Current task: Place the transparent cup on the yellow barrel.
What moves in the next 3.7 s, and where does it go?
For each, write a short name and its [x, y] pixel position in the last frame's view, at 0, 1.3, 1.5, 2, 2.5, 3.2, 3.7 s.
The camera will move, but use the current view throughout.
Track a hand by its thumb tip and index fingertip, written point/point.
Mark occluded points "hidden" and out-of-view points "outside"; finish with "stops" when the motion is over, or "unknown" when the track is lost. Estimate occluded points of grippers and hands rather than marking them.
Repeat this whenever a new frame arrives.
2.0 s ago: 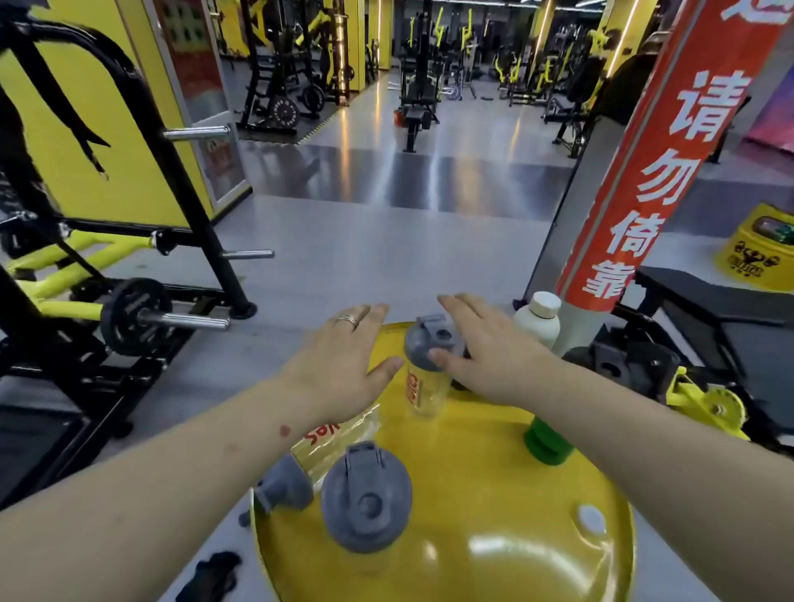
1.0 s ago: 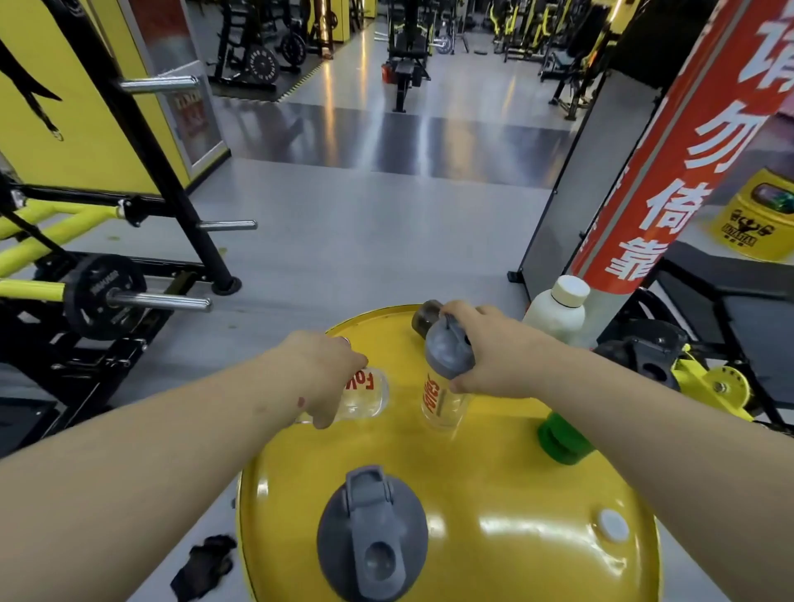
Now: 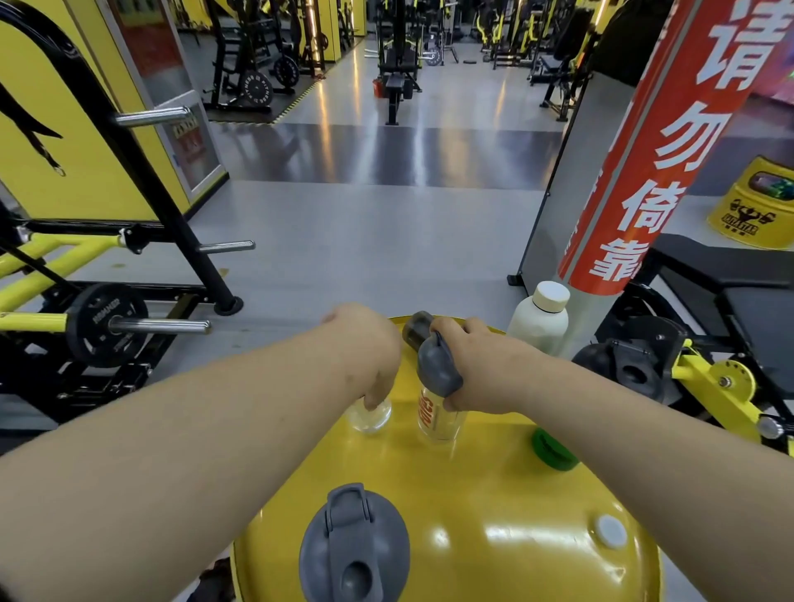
clear shaker cup with grey lid: [368, 403] [363, 405] [368, 405] [370, 403] [369, 404] [371, 402] [356, 432]
clear shaker cup with grey lid: [440, 390] [444, 396] [439, 397] [441, 393] [438, 392] [445, 395] [457, 432]
left hand: [375, 395]/[367, 373] [367, 417]/[381, 332] [366, 419]/[370, 326] [362, 418]/[370, 338] [361, 418]/[372, 339] [365, 417]/[375, 336] [352, 459]/[363, 363]
right hand: [444, 406]/[434, 330] [437, 408]/[443, 347] [438, 410]/[440, 354] [441, 405]/[445, 322] [439, 397]/[435, 315] [446, 417]/[444, 333] [464, 468]/[457, 374]

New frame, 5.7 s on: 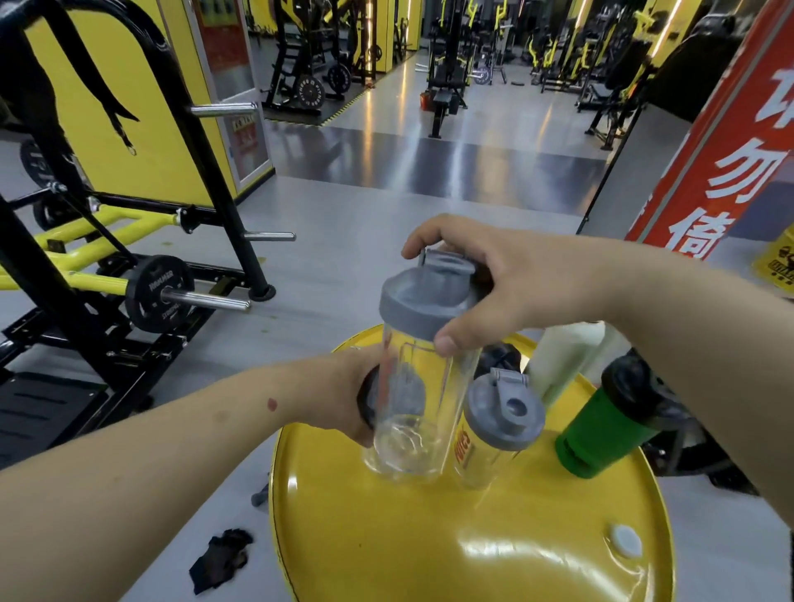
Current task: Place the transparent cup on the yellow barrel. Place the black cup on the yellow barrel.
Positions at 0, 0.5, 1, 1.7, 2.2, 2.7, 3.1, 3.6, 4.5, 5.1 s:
clear shaker cup with grey lid: [422, 370] [438, 288] [417, 343] [426, 342] [426, 343] [417, 341] [416, 342] [416, 340] [430, 294] [534, 248]
black shaker cup: [496, 360] [496, 360] [496, 360] [485, 340] [477, 348] [477, 331] [463, 334] [469, 335] [500, 327] [500, 327]
left hand: [374, 449]/[399, 384] [384, 442]/[404, 343] [414, 355]/[407, 327] [432, 347]/[435, 288] [425, 349]/[435, 287] [410, 346]/[422, 290] [409, 347]/[420, 290] [410, 349]/[421, 290] [447, 301]/[420, 208] [551, 428]/[503, 359]
right hand: [439, 349]/[406, 255] [443, 293]/[432, 222] [420, 358]/[411, 295] [478, 341]/[474, 321] [471, 379]/[465, 317] [461, 341]/[464, 321] [440, 347]/[439, 303] [486, 360]/[451, 306] [427, 311]/[422, 228] [545, 254]/[574, 157]

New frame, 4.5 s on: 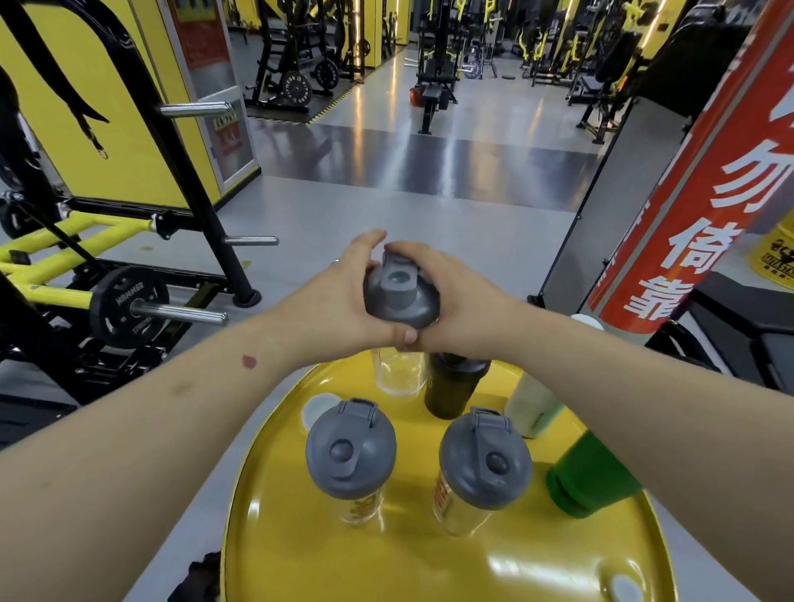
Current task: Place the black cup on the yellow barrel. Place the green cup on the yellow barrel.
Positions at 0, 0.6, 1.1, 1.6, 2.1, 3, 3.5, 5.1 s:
clear shaker cup with grey lid: [478, 473] [477, 477] [488, 450] [370, 335] [386, 359] [388, 370] [387, 371] [365, 360]
clear shaker cup with grey lid: [401, 323] [515, 275] [556, 300] [477, 376] [443, 452] [455, 466] stops
green shaker cup with black lid: [599, 469] [599, 469] [599, 469] [599, 469] [599, 469] [599, 469] [615, 470] [498, 278]
left hand: [416, 337]/[385, 227] [537, 500]/[481, 406] [508, 478]/[508, 403] [379, 344]/[371, 265] [392, 374]/[384, 305] [399, 391]/[391, 309] [397, 392]/[392, 314] [369, 384]/[365, 306]
right hand: [394, 347]/[389, 249] [527, 289]/[559, 171] [572, 311]/[594, 199] [486, 397]/[474, 290] [458, 482]/[436, 380] [458, 508]/[455, 395] [592, 477]/[602, 394] [523, 289]/[488, 191]

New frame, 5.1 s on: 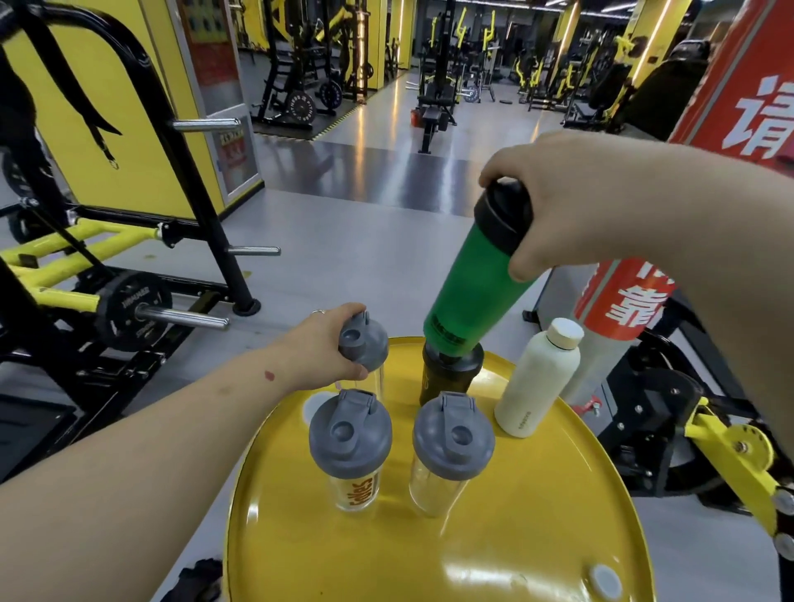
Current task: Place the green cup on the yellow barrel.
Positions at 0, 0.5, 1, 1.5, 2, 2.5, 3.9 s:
clear shaker cup with grey lid: [363, 359] [312, 370] [297, 378] [302, 375] [301, 357] [364, 264] [560, 472]
green shaker cup with black lid: [483, 276] [378, 297] [370, 356] [371, 358] [372, 354] [384, 356] [384, 356]
left hand: [368, 376]/[365, 306] [312, 378]/[307, 303] [293, 385]/[291, 309] [300, 386]/[297, 309] [301, 360]/[295, 280] [382, 264]/[379, 158] [475, 478]/[504, 400]
right hand: [504, 284]/[475, 202] [398, 288]/[373, 233] [381, 344]/[355, 305] [384, 348]/[357, 312] [385, 364]/[356, 287] [363, 293]/[369, 156] [576, 505]/[572, 407]

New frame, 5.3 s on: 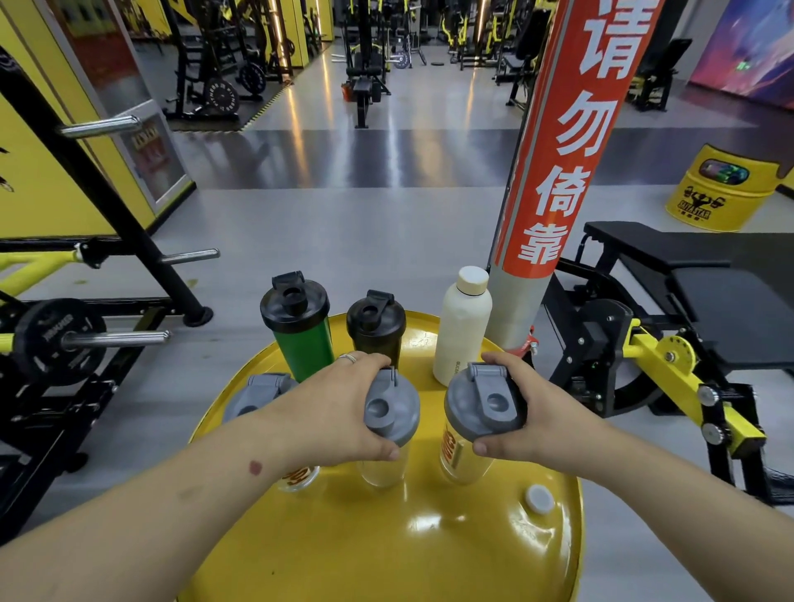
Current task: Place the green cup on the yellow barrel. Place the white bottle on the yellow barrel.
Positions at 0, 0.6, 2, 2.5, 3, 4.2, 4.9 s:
clear shaker cup with grey lid: [478, 422] [485, 426] [496, 429] stops
white bottle: [463, 325] [463, 325] [463, 325] [463, 325] [463, 325] [455, 329] [356, 218]
left hand: [407, 453]/[396, 355] [414, 453]/[395, 347] [304, 337]/[293, 277] [290, 342]/[297, 273] [302, 351]/[287, 261] [339, 325]/[338, 242] [377, 239]/[353, 195]
right hand: [472, 452]/[479, 354] [485, 455]/[483, 364] [360, 352]/[366, 298] [377, 358]/[370, 303] [374, 362]/[370, 291] [443, 316]/[447, 278] [346, 215]/[335, 155]

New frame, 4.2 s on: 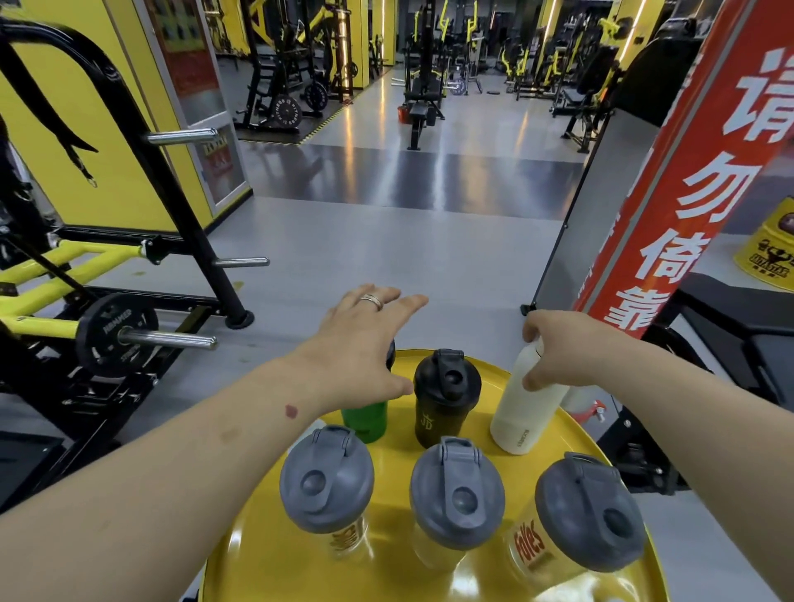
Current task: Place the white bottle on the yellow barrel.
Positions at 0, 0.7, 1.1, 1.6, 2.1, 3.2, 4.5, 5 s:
black shaker cup: [444, 397] [444, 397] [446, 395] [505, 401] [521, 410] [521, 410] [517, 408] [510, 402]
white bottle: [531, 395] [446, 270] [419, 273] [423, 290] [433, 310] [441, 377] stops
left hand: [414, 383]/[421, 291] [466, 294]/[445, 243] [431, 295]/[410, 235] [435, 310]/[417, 253] [445, 328]/[432, 268] [372, 379]/[369, 307] stops
right hand: [523, 382]/[528, 338] [441, 268]/[437, 203] [443, 397]/[455, 321] [516, 415]/[498, 350] [501, 357]/[495, 285] [435, 346]/[432, 316] [531, 431]/[508, 354] [519, 419]/[512, 340]

